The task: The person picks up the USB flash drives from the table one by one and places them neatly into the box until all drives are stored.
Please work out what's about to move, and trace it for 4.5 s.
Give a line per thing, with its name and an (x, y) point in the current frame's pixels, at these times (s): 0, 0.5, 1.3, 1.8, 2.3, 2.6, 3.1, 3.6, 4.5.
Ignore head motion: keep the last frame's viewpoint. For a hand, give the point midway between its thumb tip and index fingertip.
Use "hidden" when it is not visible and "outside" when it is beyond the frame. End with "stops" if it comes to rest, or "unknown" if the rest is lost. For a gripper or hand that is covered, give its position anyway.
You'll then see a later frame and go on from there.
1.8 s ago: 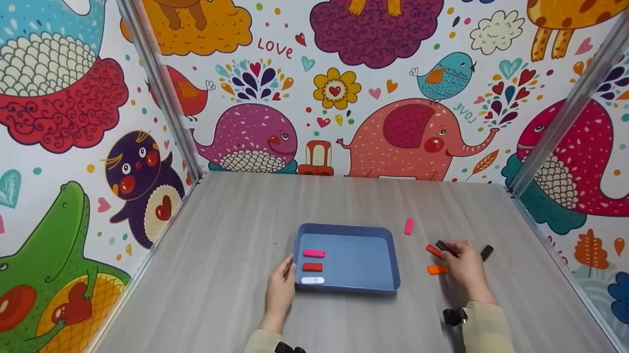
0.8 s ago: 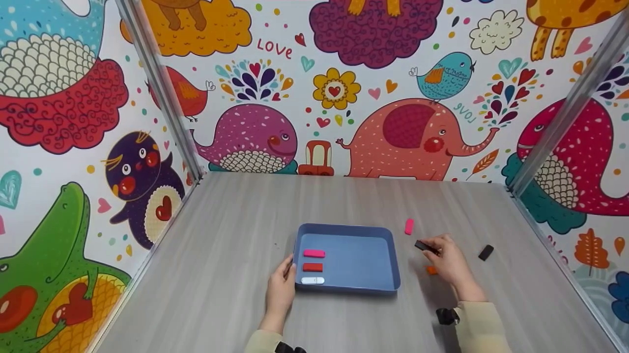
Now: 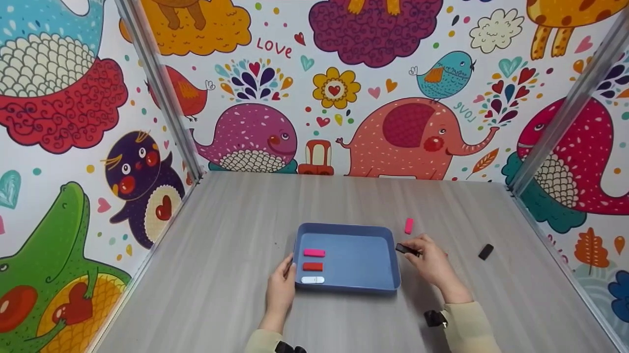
black USB flash drive: (407, 250) (390, 255) (363, 267) (352, 272) (347, 276) (345, 278) stops
right hand: (403, 254) (385, 260) (358, 271) (348, 277) (343, 281) stops

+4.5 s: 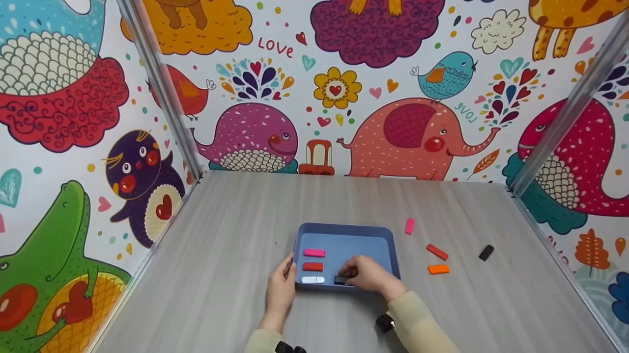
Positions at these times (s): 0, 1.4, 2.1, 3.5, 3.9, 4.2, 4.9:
right hand: (342, 284) (353, 274) (364, 270) (399, 256) (412, 254) (421, 252) (449, 246)

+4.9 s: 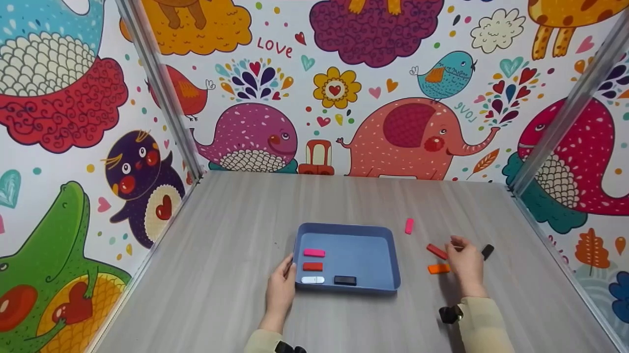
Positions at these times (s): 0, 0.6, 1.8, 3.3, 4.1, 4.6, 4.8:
black USB flash drive: (487, 251) hidden (484, 249) (475, 244) (460, 234) (450, 231) (445, 230)
right hand: (449, 245) (477, 249) (483, 254) (478, 251) (461, 241) (451, 237) (445, 236)

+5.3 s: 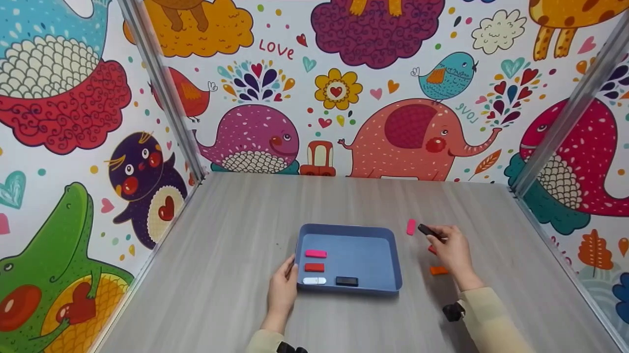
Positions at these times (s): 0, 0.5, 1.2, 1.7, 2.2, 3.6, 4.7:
black USB flash drive: (429, 231) (416, 236) (394, 246) (383, 251) (367, 255) (347, 266) (346, 268)
right hand: (428, 237) (416, 240) (393, 252) (380, 256) (365, 261) (344, 273) (344, 273)

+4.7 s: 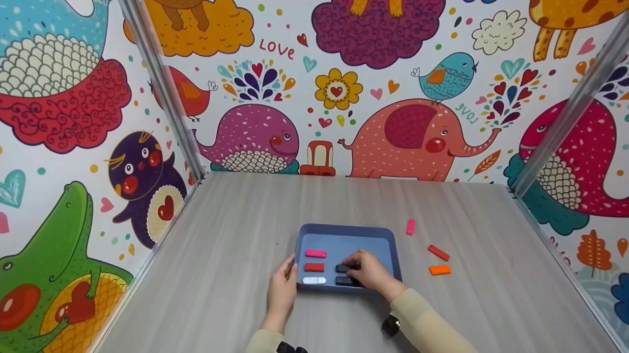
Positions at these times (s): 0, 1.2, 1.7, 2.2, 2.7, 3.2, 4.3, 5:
right hand: (344, 273) (354, 274) (363, 271) (374, 267) (386, 261) (400, 258) (428, 258) (434, 267)

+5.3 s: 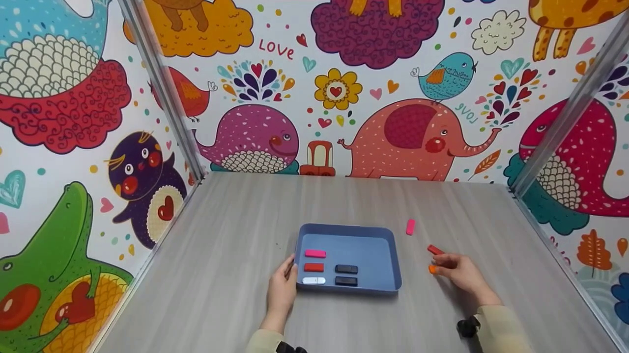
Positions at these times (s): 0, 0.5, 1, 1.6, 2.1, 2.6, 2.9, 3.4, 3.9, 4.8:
orange USB flash drive: (435, 269) (437, 268) (438, 269) (437, 270) (437, 269) (434, 266) (432, 264) (428, 260) (424, 256) (404, 250)
right hand: (433, 270) (434, 274) (434, 275) (434, 274) (434, 274) (431, 272) (429, 269) (425, 265) (421, 262) (401, 256)

